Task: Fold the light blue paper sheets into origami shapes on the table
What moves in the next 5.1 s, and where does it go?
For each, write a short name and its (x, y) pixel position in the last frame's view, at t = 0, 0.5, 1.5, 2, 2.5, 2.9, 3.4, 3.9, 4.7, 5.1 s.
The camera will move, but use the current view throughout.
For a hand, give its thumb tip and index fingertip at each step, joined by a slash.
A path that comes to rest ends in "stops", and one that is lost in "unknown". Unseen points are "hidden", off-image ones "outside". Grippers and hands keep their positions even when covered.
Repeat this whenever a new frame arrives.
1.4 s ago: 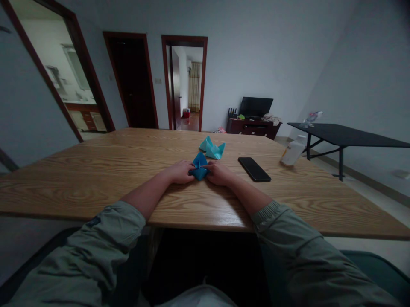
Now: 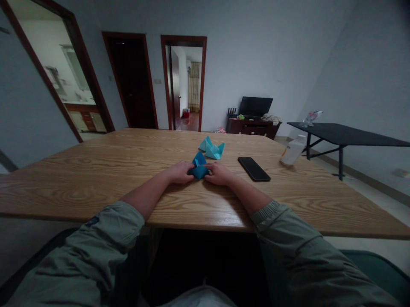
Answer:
darker blue origami paper: (199, 166) (201, 156) (199, 166) (199, 167) (199, 166) (197, 166) (192, 161) (181, 154) (174, 151) (174, 151)
light blue origami paper: (215, 151) (215, 151) (215, 151) (215, 151) (215, 151) (215, 151) (215, 151) (214, 150) (206, 161) (204, 162)
left hand: (193, 177)/(196, 173) (198, 167)/(199, 164) (189, 173)/(196, 172) (187, 173)/(194, 175) (187, 173)/(195, 172) (188, 172)/(195, 168) (193, 170)/(189, 169) (187, 164)/(189, 161) (185, 165)/(184, 162) (190, 168)/(192, 162)
right hand: (206, 177)/(201, 170) (205, 166)/(205, 167) (210, 172)/(205, 174) unknown

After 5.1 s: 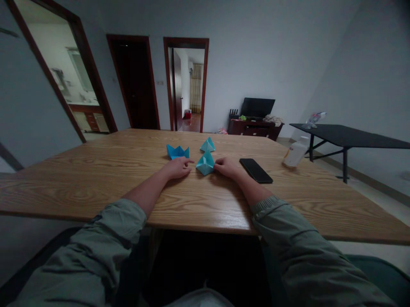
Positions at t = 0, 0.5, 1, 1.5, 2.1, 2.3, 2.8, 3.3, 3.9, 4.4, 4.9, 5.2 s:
light blue origami paper: (206, 164) (203, 165) (202, 166) (203, 159) (202, 163) (202, 163) (198, 154) (196, 154) (201, 154) (201, 156) (202, 159) (201, 160)
left hand: (192, 169)/(194, 164) (195, 176)/(197, 169) (198, 172)/(199, 167) (201, 166)/(200, 157) (199, 160)/(198, 156) (200, 162)/(198, 157) (196, 145)/(197, 145) (191, 143)/(199, 148) (199, 156)/(202, 147) (195, 155)/(195, 149) (201, 158)/(200, 153) (203, 161)/(199, 156)
right hand: (214, 166)/(216, 170) (213, 175)/(208, 171) (208, 172)/(205, 164) (205, 167)/(203, 155) (204, 164)/(202, 161) (203, 164)/(204, 160) (197, 162)/(198, 145) (197, 165)/(197, 146) (202, 159)/(204, 145) (208, 163)/(205, 148) (200, 163)/(196, 154) (204, 160)/(199, 154)

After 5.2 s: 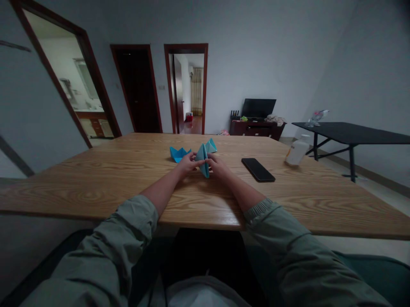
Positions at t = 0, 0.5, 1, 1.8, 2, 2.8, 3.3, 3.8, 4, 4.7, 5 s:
light blue origami paper: (203, 160) (203, 156) (206, 156) (202, 153) (201, 152) (207, 154) (205, 156) (206, 159) (206, 162) stops
left hand: (204, 161)/(201, 156) (201, 161)/(201, 157) (197, 159)/(202, 151) (202, 159)/(202, 154) (199, 157)/(201, 152) (191, 156)/(193, 151) (197, 163)/(194, 155) (196, 165)/(195, 161) (195, 166)/(195, 162) (192, 169)/(192, 162) (191, 169)/(192, 164)
right hand: (206, 160)/(201, 155) (204, 161)/(210, 153) (213, 158)/(215, 158) (205, 159)/(203, 149) (204, 158)/(203, 147) (221, 159)/(217, 150) (219, 162)/(215, 155) (221, 165)/(218, 161) (221, 167)/(219, 164) (219, 171)/(219, 165) (219, 171)/(219, 167)

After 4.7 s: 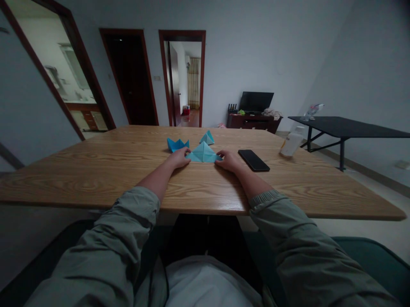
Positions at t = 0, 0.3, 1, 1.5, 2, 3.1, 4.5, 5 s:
light blue origami paper: (204, 153) (203, 155) (204, 155) (204, 155) (205, 150) (206, 144) (205, 148) (208, 170)
left hand: (190, 160)/(190, 153) (190, 160)/(190, 155) (190, 160)/(189, 157) (189, 157)/(191, 156) (188, 153)/(190, 152) (191, 141)/(188, 142) (172, 141)/(169, 138) (195, 153)/(196, 152)
right hand: (217, 162)/(217, 156) (217, 162)/(217, 158) (216, 162)/(217, 158) (218, 160)/(218, 158) (222, 154)/(221, 153) (218, 147)/(219, 151) (231, 148)/(240, 138) (226, 155)/(230, 148)

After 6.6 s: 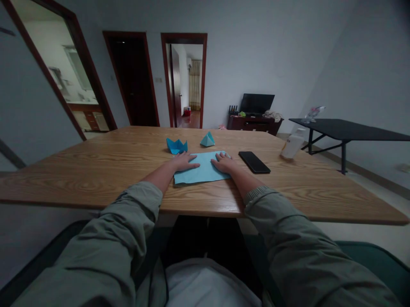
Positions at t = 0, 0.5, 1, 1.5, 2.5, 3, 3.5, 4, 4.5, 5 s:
darker blue origami paper: (177, 147) (176, 145) (194, 133) (207, 147) (203, 142) (200, 142) (201, 140) (201, 145) (201, 147) (202, 149)
left hand: (198, 165)/(196, 156) (187, 157)/(185, 152) (200, 151)/(202, 143) (204, 160)/(211, 156) (198, 145)/(198, 145) (199, 147)/(199, 150) (201, 148)/(197, 140) (204, 153)/(202, 143) (201, 154)/(201, 141) (197, 155)/(199, 144)
right hand: (211, 160)/(216, 154) (212, 160)/(218, 155) (205, 154)/(210, 144) (209, 148)/(208, 147) (210, 147)/(210, 148) (206, 151)/(207, 152) (205, 152)/(207, 140) (201, 156)/(200, 141) (203, 156)/(201, 141) (212, 155)/(210, 141)

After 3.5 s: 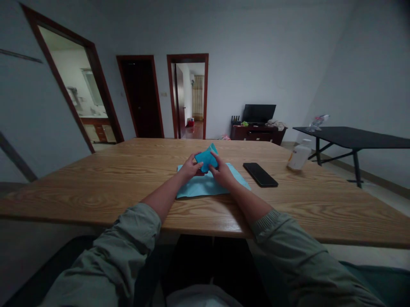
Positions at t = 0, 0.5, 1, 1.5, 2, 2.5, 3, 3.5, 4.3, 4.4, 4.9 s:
darker blue origami paper: (206, 159) (206, 163) (206, 163) (207, 164) (207, 164) (209, 160) (209, 168) (204, 163) (204, 166) (205, 165) (206, 161)
left hand: (205, 162)/(200, 153) (208, 167)/(206, 156) (204, 168)/(205, 155) (201, 168)/(203, 157) (201, 158)/(203, 159) (209, 170)/(209, 163) (211, 176)/(209, 159) (210, 175)/(209, 166) (206, 172)/(202, 162) (205, 169)/(200, 162) (198, 162)/(196, 161)
right hand: (209, 166)/(211, 153) (205, 170)/(204, 154) (207, 170)/(204, 154) (216, 168)/(213, 154) (210, 169)/(206, 158) (210, 167)/(206, 160) (208, 166)/(205, 160) (207, 167)/(206, 158) (207, 167)/(207, 167) (208, 166)/(208, 166) (215, 162)/(215, 161)

